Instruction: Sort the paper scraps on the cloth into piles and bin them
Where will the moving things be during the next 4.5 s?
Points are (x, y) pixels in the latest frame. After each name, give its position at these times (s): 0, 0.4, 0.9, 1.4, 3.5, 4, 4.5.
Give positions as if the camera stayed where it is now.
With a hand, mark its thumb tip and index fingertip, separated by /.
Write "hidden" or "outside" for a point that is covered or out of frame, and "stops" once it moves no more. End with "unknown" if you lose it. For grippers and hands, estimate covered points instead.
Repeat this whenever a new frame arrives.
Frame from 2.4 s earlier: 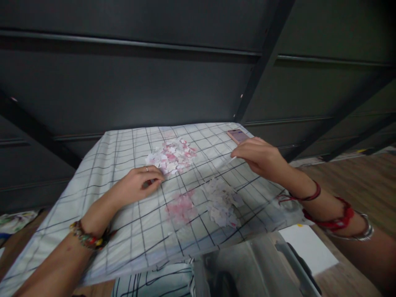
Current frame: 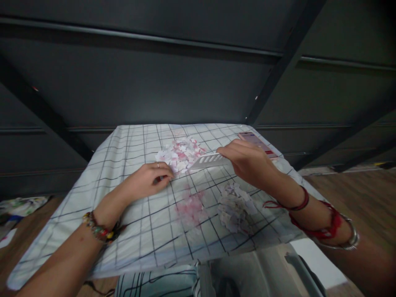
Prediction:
white slotted plastic scraper: (209, 161) (210, 164) (209, 172) (204, 160) (196, 165) (198, 167) (216, 168)
left hand: (171, 177)/(174, 182) (171, 178)/(174, 182) (170, 177)/(174, 182) (166, 174)/(171, 178) (147, 166)/(144, 157) stops
right hand: (237, 155)/(220, 159) (236, 158)/(220, 162) (236, 163)/(220, 169) (227, 152)/(211, 155) (217, 154)/(210, 165) (221, 156)/(214, 165) (250, 153)/(232, 161)

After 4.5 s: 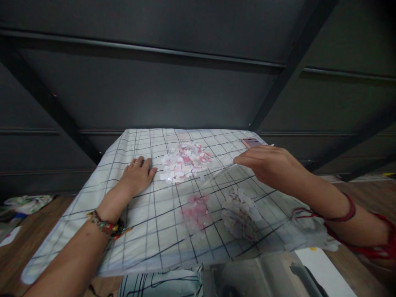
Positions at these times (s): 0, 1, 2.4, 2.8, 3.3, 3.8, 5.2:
white slotted plastic scraper: (222, 173) (247, 177) (190, 174) (191, 173) (192, 175) (171, 176) (215, 169)
left hand: (154, 168)/(149, 160) (178, 187)/(172, 152) (155, 170)/(143, 159) (155, 170)/(143, 160) unknown
right hand: (255, 159)/(237, 167) (267, 163)/(255, 170) (213, 162)/(200, 168) (213, 160)/(202, 167) (216, 162)/(204, 171) (186, 163)/(185, 172) (240, 157)/(224, 163)

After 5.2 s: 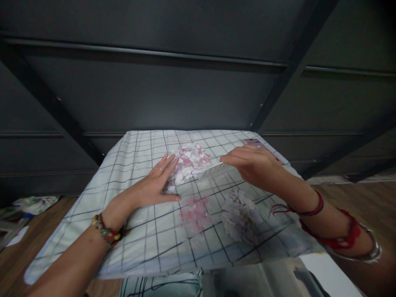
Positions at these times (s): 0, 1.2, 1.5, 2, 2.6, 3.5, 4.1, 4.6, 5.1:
white slotted plastic scraper: (213, 171) (195, 171) (187, 177) (186, 176) (208, 171) (233, 170) (230, 166) (181, 178) (183, 181)
left hand: (179, 199)/(178, 159) (165, 169)/(153, 150) (168, 185)/(157, 155) (168, 192)/(158, 156) (173, 190)/(167, 156) (182, 201)/(186, 165) (165, 164)/(165, 157) (154, 169)/(143, 159) (153, 170)/(144, 158)
right hand: (239, 159)/(223, 165) (212, 157)/(202, 164) (204, 162)/(196, 170) (203, 162)/(195, 168) (233, 159)/(217, 166) (260, 157)/(244, 162) (254, 155)/(238, 160) (198, 167)/(193, 174) (200, 173)/(194, 177)

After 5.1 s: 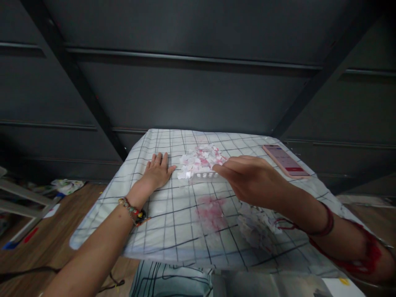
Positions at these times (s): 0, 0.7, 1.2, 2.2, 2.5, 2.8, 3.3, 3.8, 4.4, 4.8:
white slotted plastic scraper: (207, 177) (212, 180) (210, 186) (239, 169) (252, 176) (275, 184) (282, 203) (290, 216) (307, 224) (319, 233)
pile of white paper scraps: (259, 227) (259, 227) (259, 227) (259, 227) (259, 227) (259, 227) (259, 227) (259, 227) (265, 234) (266, 237)
left hand: (174, 166)/(165, 154) (174, 165)/(165, 155) (174, 165)/(165, 155) (177, 165)/(168, 153) (179, 167)/(170, 155) (178, 167)/(170, 156) (179, 167)/(171, 157) (218, 205)/(213, 176) (257, 271)/(256, 208) (258, 273)/(258, 212)
right hand: (226, 172)/(217, 175) (234, 172)/(222, 175) (233, 171)/(220, 177) (265, 166)/(254, 167) (284, 175)/(269, 172) (327, 187)/(299, 182) (325, 197)/(297, 198) (338, 216)/(308, 213) (355, 216)/(329, 222) (370, 223)/(342, 227)

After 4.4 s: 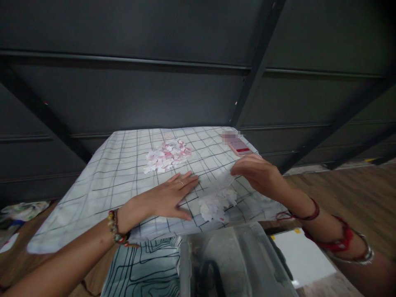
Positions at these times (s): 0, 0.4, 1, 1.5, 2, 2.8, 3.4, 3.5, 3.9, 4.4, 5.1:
white slotted plastic scraper: (220, 182) (226, 186) (234, 218) (237, 196) (189, 176) (185, 194) (148, 207) (146, 203) (140, 194) (113, 221) (149, 189)
pile of white paper scraps: (217, 204) (221, 207) (212, 244) (213, 259) stops
pile of pink paper scraps: (172, 196) (172, 196) (172, 196) (172, 196) (172, 196) (172, 196) (172, 196) (172, 196) (149, 208) (139, 227) (143, 229)
left hand: (193, 224)/(199, 183) (197, 226)/(203, 186) (196, 223)/(203, 185) (193, 219)/(200, 181) (145, 205)/(150, 172) (131, 217)/(135, 183) (124, 216)/(125, 183) (122, 211)/(123, 183) (113, 196)/(118, 181) (112, 198)/(119, 181) (119, 196)/(127, 180)
right hand: (242, 170)/(230, 177) (250, 173)/(237, 179) (264, 210)/(248, 211) (269, 191)/(247, 189) (207, 170)/(197, 172) (192, 177)/(189, 181) (149, 189)/(149, 193) (148, 183)/(148, 186) (156, 185)/(149, 187) (127, 210)/(128, 210) (167, 181)/(157, 182)

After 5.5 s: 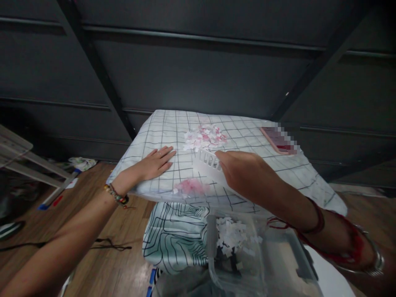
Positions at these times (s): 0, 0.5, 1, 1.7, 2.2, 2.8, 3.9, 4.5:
white slotted plastic scraper: (209, 167) (203, 171) (195, 175) (189, 181) (189, 188) (196, 198) (226, 150) (239, 123)
pile of pink paper scraps: (191, 188) (191, 188) (187, 189) (179, 224) (180, 227) stops
left hand: (170, 164)/(175, 153) (170, 164)/(174, 154) (169, 164)/(174, 155) (169, 165)/(175, 154) (169, 164)/(174, 154) (169, 164)/(174, 154) (171, 162)/(174, 149) (184, 136)/(179, 128)
right hand: (228, 164)/(220, 165) (222, 166)/(214, 167) (212, 173)/(205, 176) (213, 182)/(204, 189) (215, 189)/(203, 194) (224, 196)/(208, 195) (240, 141)/(231, 139) (258, 120)/(246, 115)

